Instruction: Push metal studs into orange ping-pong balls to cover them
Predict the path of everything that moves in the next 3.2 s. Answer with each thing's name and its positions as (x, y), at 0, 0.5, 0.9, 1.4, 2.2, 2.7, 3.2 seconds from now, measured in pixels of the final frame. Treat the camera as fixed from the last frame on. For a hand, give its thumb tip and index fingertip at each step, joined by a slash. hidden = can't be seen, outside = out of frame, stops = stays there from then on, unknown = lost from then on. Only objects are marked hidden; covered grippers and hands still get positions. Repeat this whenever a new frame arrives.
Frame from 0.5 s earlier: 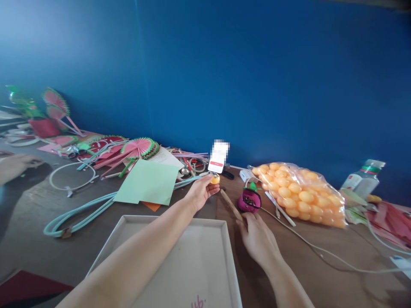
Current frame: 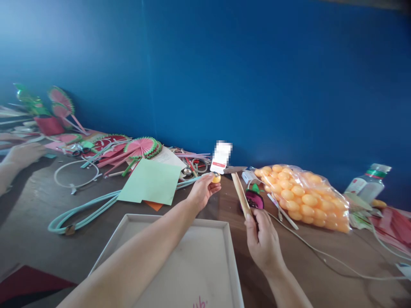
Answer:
orange ping-pong ball with metal studs: (216, 178) (216, 179) (216, 178) (216, 178) (207, 177) (209, 177) (212, 178)
wooden-handled hammer: (242, 197) (236, 198) (239, 197) (240, 197) (241, 201) (237, 211) (243, 222)
left hand: (213, 174)/(215, 175) (213, 174)/(215, 175) (213, 174)/(215, 175) (213, 173)/(215, 175) (204, 171)/(207, 175) (207, 172)/(209, 175) (212, 173)/(213, 175)
right hand: (249, 218)/(246, 215) (247, 219)/(245, 214) (249, 217)/(246, 214) (249, 218)/(246, 215) (248, 217)/(248, 213) (245, 221)/(246, 218) (253, 196)/(251, 197)

